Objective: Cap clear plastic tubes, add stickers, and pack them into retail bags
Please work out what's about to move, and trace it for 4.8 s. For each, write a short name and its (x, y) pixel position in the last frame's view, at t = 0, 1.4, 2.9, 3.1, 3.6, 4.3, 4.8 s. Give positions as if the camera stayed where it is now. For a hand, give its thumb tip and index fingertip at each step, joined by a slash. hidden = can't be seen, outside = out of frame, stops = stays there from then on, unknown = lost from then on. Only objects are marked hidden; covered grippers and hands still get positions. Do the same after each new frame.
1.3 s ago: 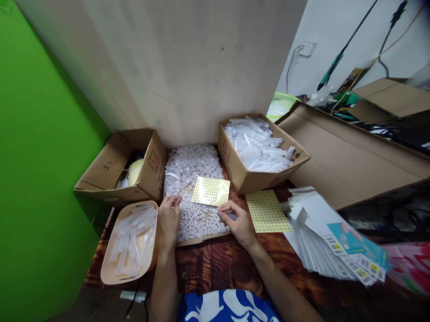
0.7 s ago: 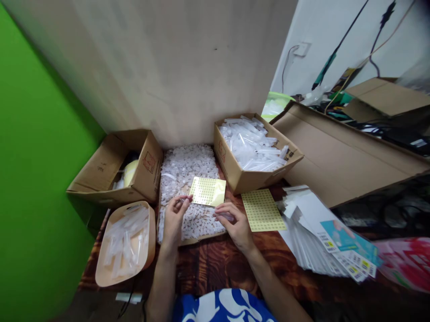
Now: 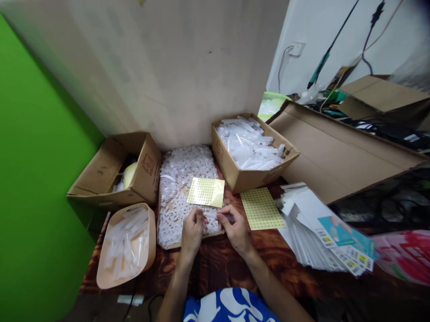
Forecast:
clear retail bag with white and teal card: (328, 230) (311, 219) (102, 292) (97, 293) (141, 261) (174, 205) (200, 203)
clear plastic tube: (216, 215) hidden (108, 294) (105, 296) hidden hidden hidden
thin white adhesive backing strip: hidden hidden (120, 237) (108, 239) (159, 208) (187, 196) (204, 189)
left hand: (203, 209)/(207, 216) (290, 202)/(289, 203) (96, 277)/(102, 270) (83, 286)/(89, 277) (138, 238)/(141, 231) (177, 215)/(177, 207) (211, 211)/(213, 213)
right hand: (217, 213)/(219, 217) (251, 228)/(247, 235) unknown

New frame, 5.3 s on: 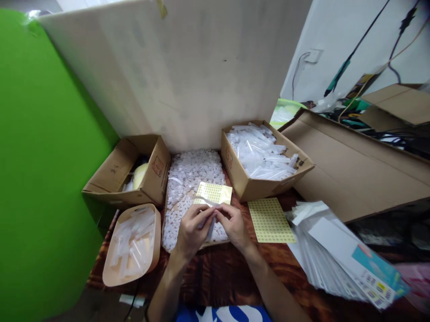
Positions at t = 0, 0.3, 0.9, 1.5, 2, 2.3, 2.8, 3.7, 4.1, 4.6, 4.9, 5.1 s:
clear retail bag with white and teal card: (209, 224) (213, 230) (208, 232) (209, 222) (212, 235) (205, 228) (213, 223) (232, 238) (223, 222) (220, 235) (219, 240) (218, 241)
thin white adhesive backing strip: (208, 201) (208, 200) (208, 198) (209, 196) (187, 191) (173, 188) (131, 175) hidden hidden hidden hidden hidden
left hand: (212, 216)/(217, 210) (214, 215)/(218, 214) (206, 209)/(209, 213) (157, 183)/(158, 181) (212, 211)/(214, 214) (172, 189)/(173, 193) (130, 171)/(133, 170) (221, 224)/(222, 220) (214, 222)/(216, 220) (209, 256)/(211, 254) (215, 268)/(215, 267) (213, 267)/(214, 269)
right hand: (213, 211)/(212, 216) (214, 218)/(212, 226) (209, 217)/(207, 225) (217, 208)/(216, 216) (212, 216)/(210, 224) (212, 219)/(206, 220) (225, 210)/(220, 212) (238, 219)/(236, 214) (237, 223)/(235, 223) (235, 256)/(233, 258) (235, 263)/(235, 265) (234, 265)/(237, 265)

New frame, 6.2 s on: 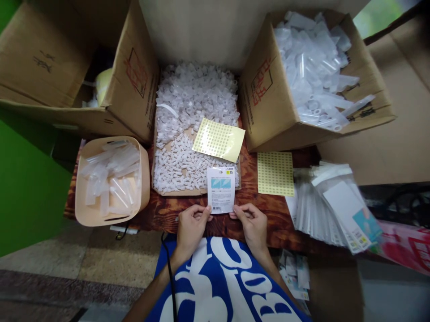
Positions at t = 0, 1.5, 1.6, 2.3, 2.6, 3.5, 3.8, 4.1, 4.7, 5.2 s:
clear retail bag with white and teal card: (221, 190) (239, 203) (249, 206) hidden hidden hidden hidden hidden hidden hidden
clear plastic tube: hidden hidden hidden hidden hidden (235, 169) (232, 174) (234, 176) (252, 160) (247, 165)
small white plastic cap: hidden hidden hidden hidden (212, 172) (223, 163) (225, 168) (230, 169) (248, 152) hidden
left hand: (211, 207)/(211, 213) (237, 219)/(225, 221) (246, 221)/(231, 223) (291, 240)/(293, 238) (210, 175)/(214, 172) (220, 161)/(218, 157) (224, 166)/(223, 160) (229, 165)/(230, 164) (199, 117)/(199, 113) (213, 139)/(211, 136)
right hand: (233, 206)/(236, 212) (260, 217)/(253, 221) (277, 220)/(261, 218) unknown

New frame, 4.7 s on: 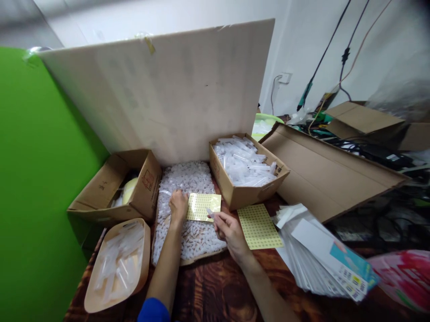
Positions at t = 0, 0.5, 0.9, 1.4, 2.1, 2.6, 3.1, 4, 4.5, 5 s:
clear retail bag with white and teal card: (329, 253) (329, 253) (329, 253) (329, 253) (329, 253) (329, 253) (278, 227) (198, 263) (162, 285) (87, 321)
clear plastic tube: (212, 215) (216, 220) (211, 226) (222, 233) (229, 238) (261, 256) (262, 282) (221, 216) (153, 298) outside
thin white adhesive backing strip: hidden hidden hidden hidden hidden hidden (255, 200) (206, 218) (172, 227) (88, 255)
left hand: (185, 193)/(186, 191) (190, 206)/(192, 205) (204, 222)/(201, 225) (217, 238)/(214, 235) (221, 233)/(220, 249) (269, 228)/(265, 227) (244, 209)/(250, 204) (188, 255)/(187, 258) (148, 269)/(153, 277) outside
right hand: (213, 215)/(208, 218) (212, 222)/(208, 214) (212, 228)/(207, 222) (220, 234)/(217, 233) (229, 238)/(225, 237) (248, 252)/(250, 253) (257, 284)/(257, 282) (217, 221)/(222, 211) (162, 237)/(160, 249) unknown

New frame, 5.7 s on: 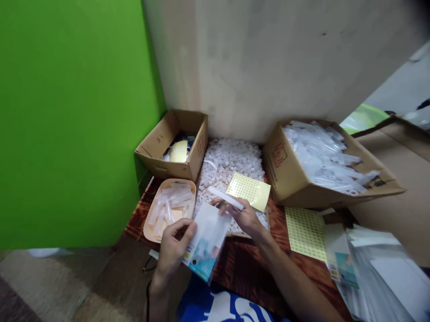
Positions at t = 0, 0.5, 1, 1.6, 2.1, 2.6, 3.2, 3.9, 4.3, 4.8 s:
clear retail bag with white and teal card: (207, 240) (247, 218) (295, 280) (298, 270) (297, 272) (286, 250) (304, 271) (304, 267) (303, 261) (287, 230)
thin white adhesive backing strip: (226, 198) (250, 181) (278, 228) hidden hidden hidden hidden (184, 145) hidden hidden
left hand: (197, 225)/(198, 231) (239, 218)/(239, 219) (280, 231)/(288, 228) (279, 227)/(280, 233) (272, 228)/(276, 232) (278, 232)/(282, 234) (284, 217)/(274, 225) (183, 142)/(185, 139) (207, 157)/(206, 155) (267, 217)/(268, 217)
right hand: (227, 208)/(218, 212) (305, 215)/(268, 206) (275, 228)/(266, 221) (278, 236)/(270, 242) (279, 237)/(273, 247) (270, 234)/(268, 241) (281, 234)/(268, 226) (286, 234)/(280, 224) (298, 225)/(289, 215) (302, 223)/(300, 215)

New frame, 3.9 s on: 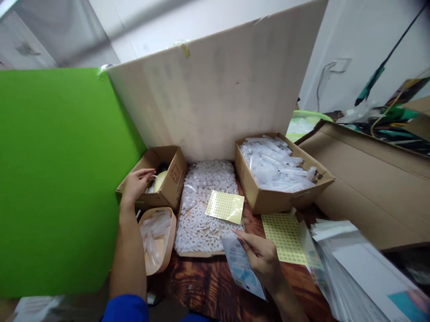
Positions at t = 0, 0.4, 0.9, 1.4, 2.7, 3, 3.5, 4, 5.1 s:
clear retail bag with white and teal card: (242, 264) (244, 260) (230, 234) (232, 223) (229, 260) stops
left hand: (153, 174)/(155, 170) (164, 183)/(166, 182) (222, 225)/(225, 226) (221, 225)/(223, 222) (218, 284)/(219, 291) (220, 282)/(220, 291) (221, 277)/(221, 292) (220, 273)/(220, 294) (225, 277)/(225, 275)
right hand: (239, 238)/(231, 230) (248, 227)/(241, 220) (247, 225)/(248, 218) (243, 227)/(243, 228) (239, 284)/(246, 298) (239, 282)/(247, 298) (240, 276)/(248, 296) (243, 272)/(250, 298) (245, 278)/(249, 285)

